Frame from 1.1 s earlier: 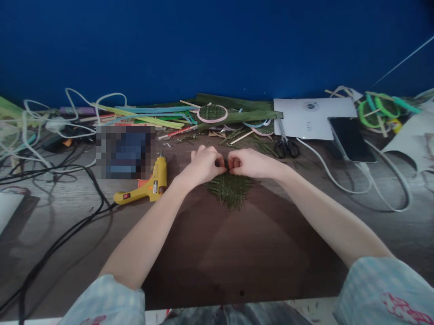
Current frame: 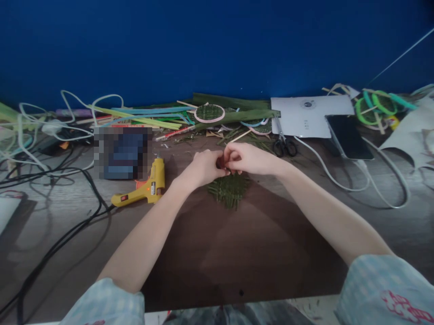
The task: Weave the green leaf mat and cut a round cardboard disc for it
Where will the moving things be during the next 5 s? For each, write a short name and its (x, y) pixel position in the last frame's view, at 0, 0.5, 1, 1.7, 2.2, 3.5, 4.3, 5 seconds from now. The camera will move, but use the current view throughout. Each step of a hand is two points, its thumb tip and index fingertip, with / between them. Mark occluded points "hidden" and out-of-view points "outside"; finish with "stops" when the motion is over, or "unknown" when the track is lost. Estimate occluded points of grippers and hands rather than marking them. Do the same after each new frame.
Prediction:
right hand: (231, 168)/(228, 162) (236, 166)/(231, 164) (231, 176)/(229, 165) (230, 177)/(229, 165) (230, 177)/(228, 165) (230, 165)/(229, 165) stops

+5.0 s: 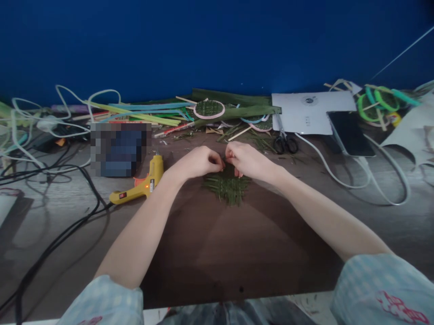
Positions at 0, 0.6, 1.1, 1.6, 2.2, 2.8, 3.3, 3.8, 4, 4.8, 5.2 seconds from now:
left hand: (219, 169)/(222, 173) (220, 168)/(222, 171) (221, 167)/(222, 171) (221, 171)/(224, 171) (219, 167)/(223, 160) (229, 172)/(229, 167) (227, 167)/(226, 169) stops
right hand: (233, 161)/(230, 160) (232, 167)/(231, 167) (230, 171)/(229, 171) (227, 164)/(228, 159) (234, 169)/(240, 170) (236, 166)/(237, 168) (236, 158)/(235, 162) (236, 169)/(232, 163) stops

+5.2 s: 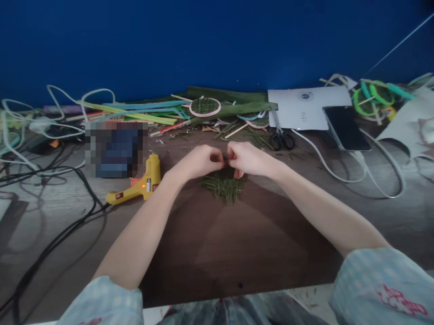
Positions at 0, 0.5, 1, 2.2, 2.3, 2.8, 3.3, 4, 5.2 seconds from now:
left hand: (222, 166)/(222, 169) (222, 166)/(222, 168) (222, 165)/(223, 169) (222, 170)/(230, 162) (227, 165)/(230, 163) (227, 162)/(225, 164) (226, 162)/(225, 162) (222, 157)/(225, 156) (226, 165)/(228, 168)
right hand: (232, 165)/(231, 161) (230, 162)/(228, 158) (233, 163)/(233, 163) (232, 166)/(242, 166) (233, 167)/(241, 167) (232, 168)/(240, 170) (230, 171)/(240, 171) (236, 170)/(240, 170) (237, 163)/(240, 166)

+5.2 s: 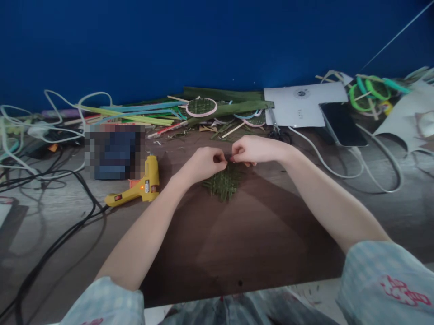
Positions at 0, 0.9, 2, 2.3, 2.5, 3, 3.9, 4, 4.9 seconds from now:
left hand: (224, 164)/(226, 167) (225, 164)/(225, 167) (223, 162)/(223, 170) (224, 161)/(225, 168) (227, 163)/(229, 165) (225, 170)/(229, 166) (233, 175)/(226, 166) (235, 177)/(225, 167) (232, 179)/(226, 168)
right hand: (234, 162)/(238, 165) (233, 160)/(233, 162) (233, 164)/(233, 162) (232, 165)/(232, 163) (231, 167)/(232, 161) (231, 157)/(238, 161) (238, 162)/(243, 158) stops

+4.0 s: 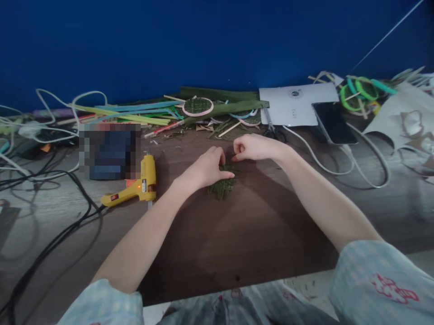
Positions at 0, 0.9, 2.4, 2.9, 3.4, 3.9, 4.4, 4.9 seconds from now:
woven green leaf mat: (221, 178) (220, 178) (223, 171) (223, 171) (223, 171) (220, 168) stops
left hand: (232, 176)/(222, 166) (228, 177)/(223, 167) (220, 163)/(223, 155) (219, 163)/(223, 155) (220, 162)/(224, 154) (207, 150)/(213, 145) (206, 157)/(205, 159) (207, 160)/(205, 159)
right hand: (233, 161)/(239, 157) (228, 159)/(238, 157) (231, 157)/(226, 153) (233, 156)/(228, 152) (232, 153)/(228, 151) (233, 148)/(232, 148) (228, 153)/(228, 155) (223, 162)/(225, 155)

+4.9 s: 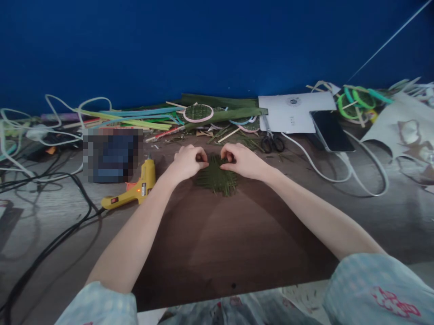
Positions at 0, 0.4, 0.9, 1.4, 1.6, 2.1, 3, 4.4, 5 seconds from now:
left hand: (207, 165)/(205, 164) (207, 165)/(205, 163) (204, 167)/(205, 163) (205, 168)/(206, 163) (204, 168)/(204, 163) (202, 159)/(203, 160) (212, 186)/(224, 188) (196, 153)/(203, 156) (192, 156)/(200, 159)
right hand: (222, 168)/(224, 160) (221, 166)/(223, 163) (221, 167)/(222, 163) (221, 168)/(222, 165) (222, 167)/(222, 164) (226, 154)/(226, 156) (254, 127)/(251, 123) (255, 135)/(254, 134) (237, 144)/(239, 142)

